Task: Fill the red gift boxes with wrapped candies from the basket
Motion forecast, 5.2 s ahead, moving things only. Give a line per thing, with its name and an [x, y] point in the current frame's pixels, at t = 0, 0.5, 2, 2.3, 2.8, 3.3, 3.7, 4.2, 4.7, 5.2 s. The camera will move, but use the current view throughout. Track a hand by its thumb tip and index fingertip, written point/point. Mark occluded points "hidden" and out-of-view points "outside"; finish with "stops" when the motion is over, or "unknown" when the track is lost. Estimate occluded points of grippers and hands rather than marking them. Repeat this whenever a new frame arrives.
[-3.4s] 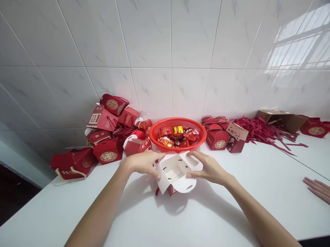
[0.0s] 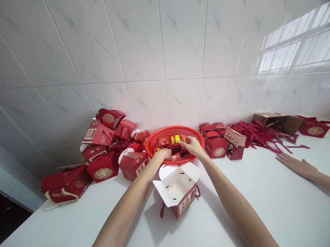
bunch of red and brown wrapped candies: hidden hidden hidden hidden hidden hidden hidden [175, 145] [182, 141] [176, 143]
left hand: [176, 158]/[174, 155] [177, 166]/[175, 165] [175, 160]/[173, 158] [173, 160]/[171, 156] [173, 155]/[171, 152] [176, 153]/[175, 152] [179, 151]/[176, 150] [175, 140]/[177, 139] [181, 142]/[177, 143] [180, 139]/[177, 143]
right hand: [180, 143]/[182, 144] [180, 143]/[183, 145] [181, 150]/[181, 148] [181, 152]/[182, 150] [179, 152]/[181, 151] [179, 153]/[182, 152] [180, 152]/[182, 151] [176, 150]/[181, 146] [185, 136]/[188, 138] [182, 145]/[178, 143]

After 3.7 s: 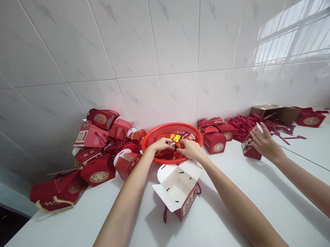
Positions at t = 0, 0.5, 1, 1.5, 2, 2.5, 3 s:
bunch of red and brown wrapped candies: hidden [173, 142] [179, 138] [173, 141] [177, 140] stops
left hand: [176, 148]/[174, 147] [172, 138]/[174, 136] [178, 139]/[175, 141] stops
right hand: [178, 149]/[180, 148] [174, 147]/[179, 142] [182, 133]/[185, 135] [179, 142]/[176, 140] [180, 143]/[178, 137] stops

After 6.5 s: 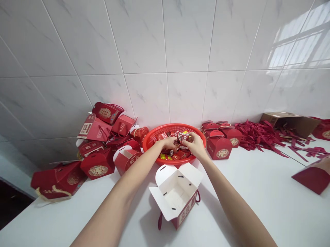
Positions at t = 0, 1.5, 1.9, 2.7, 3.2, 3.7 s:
bunch of red and brown wrapped candies: [184, 139] [187, 133] stops
left hand: [180, 140]/[180, 138] [174, 131]/[176, 129] [180, 139]/[180, 132] [181, 132]/[175, 138] [180, 148]/[180, 148] [186, 139]/[182, 140]
right hand: [183, 141]/[184, 138] [185, 134]/[190, 134] [186, 133]/[189, 131] stops

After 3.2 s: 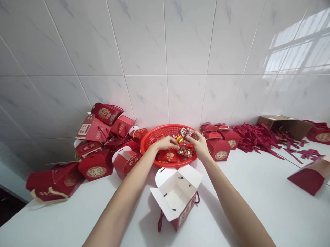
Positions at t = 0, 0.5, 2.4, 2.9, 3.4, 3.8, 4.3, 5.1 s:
bunch of red and brown wrapped candies: [188, 134] [188, 134] [190, 133] [190, 133] [188, 136] [185, 144] [183, 150] [184, 143]
left hand: [180, 149]/[180, 149] [185, 140]/[181, 142] unknown
right hand: [185, 135]/[188, 134] [187, 134]/[189, 134] [190, 133]/[191, 131] [189, 134]/[191, 132] [188, 136]/[189, 135] [184, 147]/[186, 146] [185, 154]/[183, 152] [183, 144]/[184, 144]

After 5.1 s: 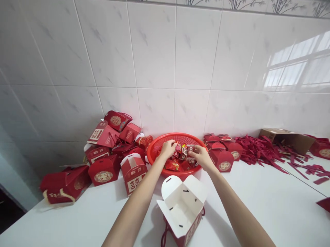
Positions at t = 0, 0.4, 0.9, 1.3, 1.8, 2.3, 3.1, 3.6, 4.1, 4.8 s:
bunch of red and brown wrapped candies: [189, 152] [189, 147] [191, 147] [190, 146] [190, 145] [192, 144] [187, 144] [186, 161] [184, 191] [179, 220]
small pink-red wrapped candy: [177, 148] [175, 145] [175, 146] [176, 145] [175, 146] [173, 148] [178, 147] [177, 183] hidden hidden
left hand: [179, 143]/[177, 142] [179, 142]/[178, 141] [179, 147]/[180, 143] [179, 148]/[178, 142] [177, 147]/[179, 142] [172, 142]/[173, 141] [181, 149]/[181, 142] [176, 184]/[186, 178] [171, 181]/[177, 174] [172, 180]/[175, 170]
right hand: [188, 152]/[189, 152] [189, 145]/[192, 143] [190, 144]/[194, 143] [190, 144]/[193, 142] [189, 143]/[192, 141] [190, 143]/[192, 140] [187, 141]/[187, 138] [183, 160]/[189, 160] [187, 189]/[189, 193] [196, 190]/[187, 178]

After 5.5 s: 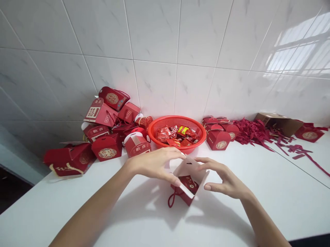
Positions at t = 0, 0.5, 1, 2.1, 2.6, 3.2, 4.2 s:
red gift box with white lining and cord handles: [188, 182] [188, 180] [193, 181] [247, 148] [236, 139] [241, 139] [241, 139]
left hand: [181, 183]/[188, 159] [187, 168]/[192, 146] [194, 174]/[201, 162] [194, 179]/[196, 178] [193, 179]/[196, 181] [193, 183]/[197, 185] [135, 137]/[134, 143]
right hand: [203, 188]/[194, 171] [195, 174]/[194, 160] [196, 169]/[195, 157] [243, 141]/[247, 136] [230, 130]/[239, 125] [218, 143]/[218, 134] [185, 171]/[177, 163]

